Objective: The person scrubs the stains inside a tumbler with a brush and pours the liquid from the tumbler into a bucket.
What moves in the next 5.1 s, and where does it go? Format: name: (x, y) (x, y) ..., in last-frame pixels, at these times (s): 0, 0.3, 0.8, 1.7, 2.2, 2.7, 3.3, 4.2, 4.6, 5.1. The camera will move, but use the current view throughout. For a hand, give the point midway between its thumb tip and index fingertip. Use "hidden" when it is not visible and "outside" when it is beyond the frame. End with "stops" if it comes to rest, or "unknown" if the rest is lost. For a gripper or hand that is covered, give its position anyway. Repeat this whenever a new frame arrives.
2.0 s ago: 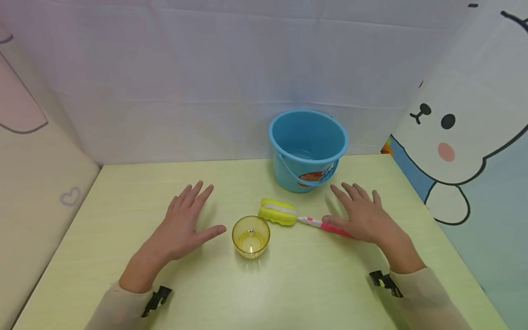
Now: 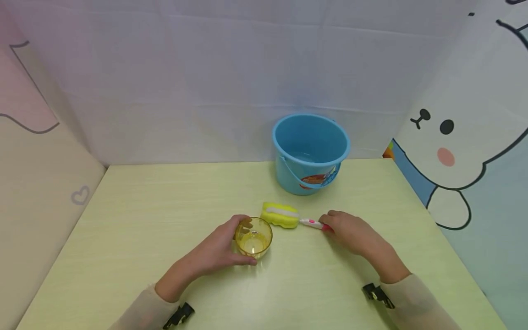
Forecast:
yellow sponge brush with pink handle: (310, 222) (312, 219) (319, 208) (318, 197) (309, 201) (298, 202) (281, 207) (273, 209) (275, 207) (278, 202)
right hand: (322, 230) (325, 225) (335, 213) (338, 194) (326, 194) (311, 194) (289, 199) (279, 204) (282, 203) (283, 202)

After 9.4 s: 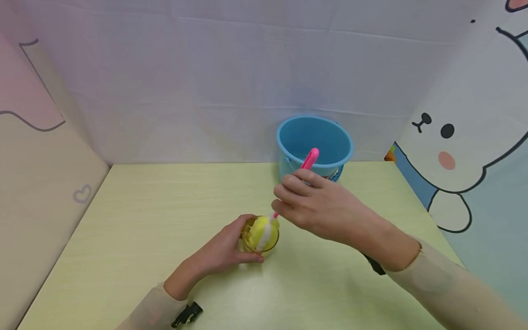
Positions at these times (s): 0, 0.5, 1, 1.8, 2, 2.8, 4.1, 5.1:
yellow sponge brush with pink handle: (280, 206) (277, 204) (278, 201) (286, 205) (287, 205) (271, 215) (280, 198) (292, 201)
right hand: (286, 206) (281, 201) (282, 198) (292, 203) (292, 207) (275, 211) (286, 197) (297, 202)

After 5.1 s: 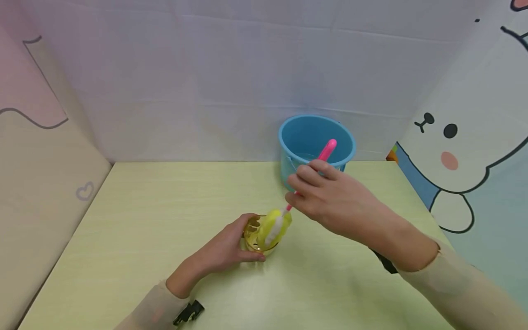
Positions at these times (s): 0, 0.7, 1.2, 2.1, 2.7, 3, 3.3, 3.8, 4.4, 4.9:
yellow sponge brush with pink handle: (294, 200) (302, 187) (305, 186) (310, 185) (312, 184) (313, 185) (316, 188) (323, 189) (332, 192) (343, 198)
right hand: (299, 201) (306, 188) (309, 187) (315, 184) (318, 185) (320, 187) (323, 184) (331, 188) (341, 192) (351, 202)

